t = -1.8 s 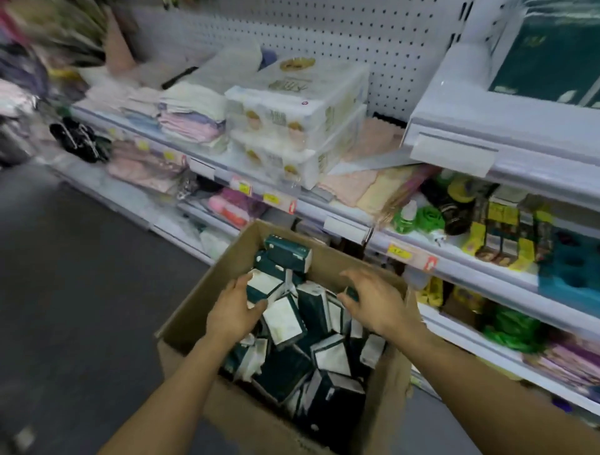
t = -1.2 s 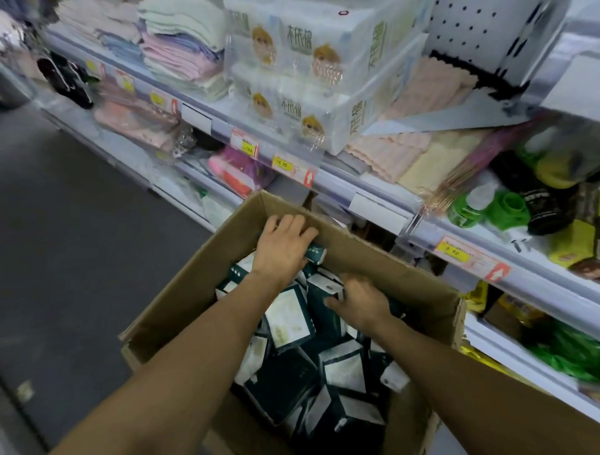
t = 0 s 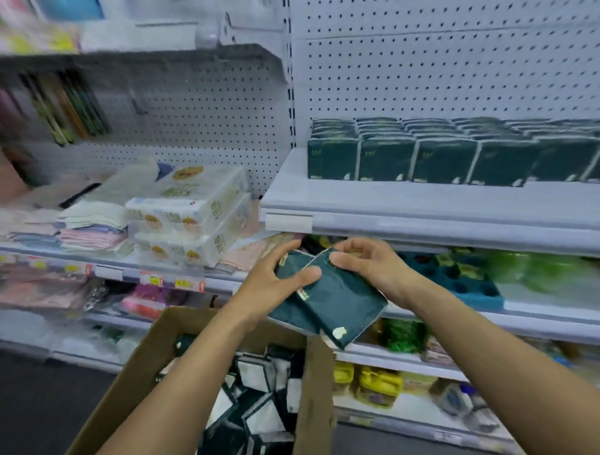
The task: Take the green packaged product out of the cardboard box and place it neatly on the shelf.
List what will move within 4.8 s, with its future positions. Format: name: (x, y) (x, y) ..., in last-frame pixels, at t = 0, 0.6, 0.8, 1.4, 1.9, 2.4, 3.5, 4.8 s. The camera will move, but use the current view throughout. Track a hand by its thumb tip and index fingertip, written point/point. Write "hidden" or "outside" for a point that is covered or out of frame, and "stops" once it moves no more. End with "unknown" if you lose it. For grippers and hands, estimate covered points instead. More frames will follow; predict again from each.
green tissue pack: (342, 298) (498, 167) (542, 161) (571, 175) (558, 169) stops
green tissue pack: (292, 296) (462, 178) (479, 166) (520, 178) (532, 173) outside outside hidden
left hand: (320, 261)/(305, 239) (476, 128)/(448, 127) (474, 143)/(459, 129) (516, 159)/(494, 151) (525, 164)/(497, 161) outside/(587, 131) (581, 172)/(598, 124) (196, 357)/(187, 326)
right hand: (330, 256)/(331, 259) (533, 168)/(528, 171) (581, 162)/(583, 161) outside outside outside outside (250, 346)/(249, 316)

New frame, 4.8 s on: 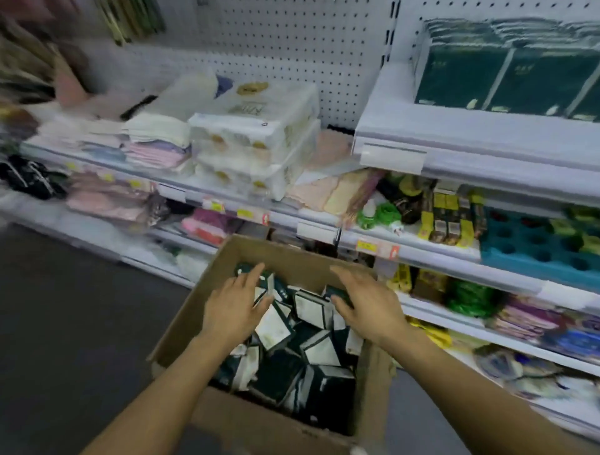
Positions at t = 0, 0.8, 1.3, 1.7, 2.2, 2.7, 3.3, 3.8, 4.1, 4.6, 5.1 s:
green tissue pack: (320, 350) (318, 353) (312, 322) (318, 262) (378, 196) (457, 127) (493, 81) (459, 82) stops
green tissue pack: (272, 328) (273, 322) (268, 332) (281, 293) (319, 201) (396, 139) (401, 71) (397, 73) (407, 76) (485, 50) (511, 85)
left hand: (272, 292)/(260, 260) (274, 330)/(246, 328) (264, 324)/(255, 320) (270, 287)/(273, 261) (341, 190)/(337, 174) (396, 97)/(411, 118) (405, 59)/(398, 58) (390, 82)/(397, 53) (397, 79)/(396, 37) (420, 26)/(423, 42) (476, 47)/(477, 45)
right hand: (330, 291)/(330, 260) (322, 347)/(307, 335) (315, 318)/(321, 307) (343, 281)/(350, 265) (449, 202)/(439, 175) (476, 133)/(463, 134) (505, 96)/(524, 120) (475, 94)/(495, 97) (494, 84)/(532, 67) (503, 71)/(518, 48) (539, 95)/(539, 99)

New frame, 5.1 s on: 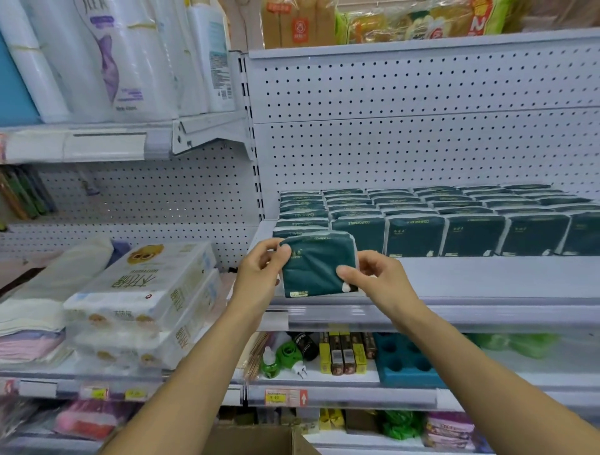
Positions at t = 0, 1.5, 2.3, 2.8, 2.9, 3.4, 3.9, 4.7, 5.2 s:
green tissue pack: (319, 265) (359, 241) stops
green tissue pack: outside outside outside outside outside outside outside (370, 315) (416, 289)
green tissue pack: outside outside outside outside outside outside outside (320, 339) (371, 283)
left hand: (286, 244)/(289, 240) (298, 253)/(256, 222) outside outside outside outside outside (350, 332)/(315, 302) (371, 258)/(365, 261)
right hand: (339, 269)/(343, 269) (382, 251)/(402, 232) outside outside outside outside outside (363, 344)/(358, 333) (447, 277)/(446, 282)

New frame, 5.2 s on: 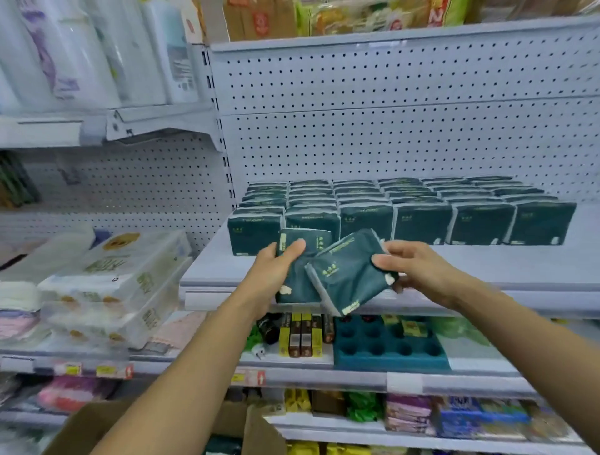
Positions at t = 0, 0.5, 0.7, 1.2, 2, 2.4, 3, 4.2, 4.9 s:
green tissue pack: (351, 272) (382, 240) (376, 236) (373, 232) stops
green tissue pack: (302, 265) (320, 252) (321, 251) (329, 246) (443, 237) (428, 230) stops
left hand: (304, 242)/(304, 245) (312, 228)/(312, 236) (314, 227)/(314, 235) (319, 227)/(317, 228) (378, 241)/(375, 197) (379, 240)/(374, 198) (386, 239)/(377, 194) outside outside
right hand: (372, 260)/(374, 265) (399, 245)/(418, 250) (393, 240)/(404, 248) (403, 226)/(415, 224) (452, 239)/(471, 243) (441, 232)/(457, 225) (436, 231)/(458, 198) outside/(171, 423) outside/(200, 454)

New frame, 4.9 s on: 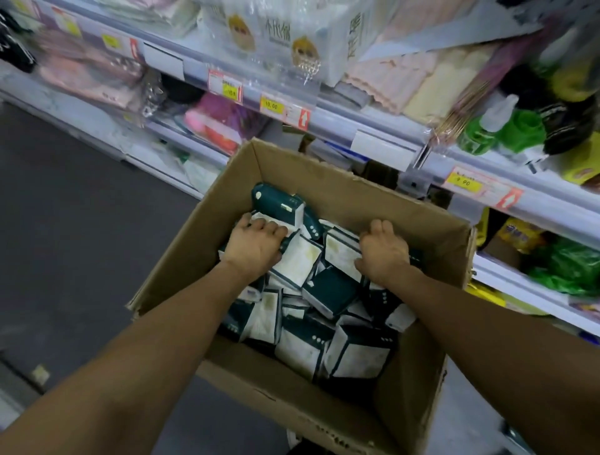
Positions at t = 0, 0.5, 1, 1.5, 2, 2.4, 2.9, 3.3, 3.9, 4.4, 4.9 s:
green tissue pack: (345, 253) (381, 219) outside hidden hidden hidden hidden hidden hidden hidden hidden
green tissue pack: (275, 228) (317, 244) outside hidden hidden hidden hidden hidden hidden hidden hidden
left hand: (278, 248)/(282, 227) (287, 203)/(300, 181) outside unknown
right hand: (357, 258)/(366, 243) (402, 252)/(411, 222) unknown

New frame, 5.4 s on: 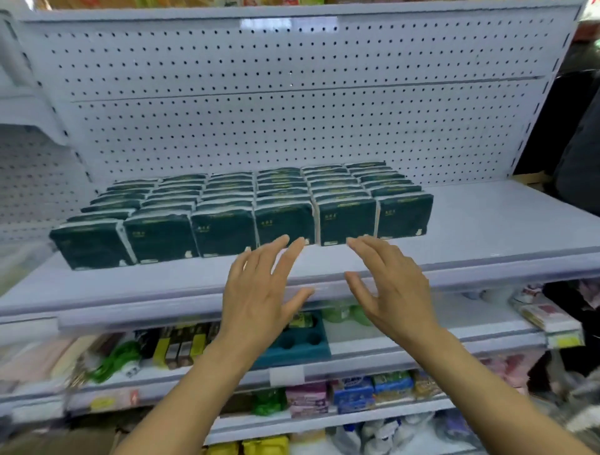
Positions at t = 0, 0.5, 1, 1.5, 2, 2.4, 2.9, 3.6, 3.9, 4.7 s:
green tissue pack: hidden outside outside outside outside outside outside (27, 290) (59, 270) (29, 262)
green tissue pack: hidden outside outside outside outside outside outside outside outside (8, 316)
left hand: (310, 286)/(296, 240) outside outside outside outside outside outside outside outside outside
right hand: (350, 271)/(351, 240) outside/(74, 430) outside outside outside outside outside (71, 295)/(90, 295) (90, 272)/(108, 270) (33, 269)/(78, 254)

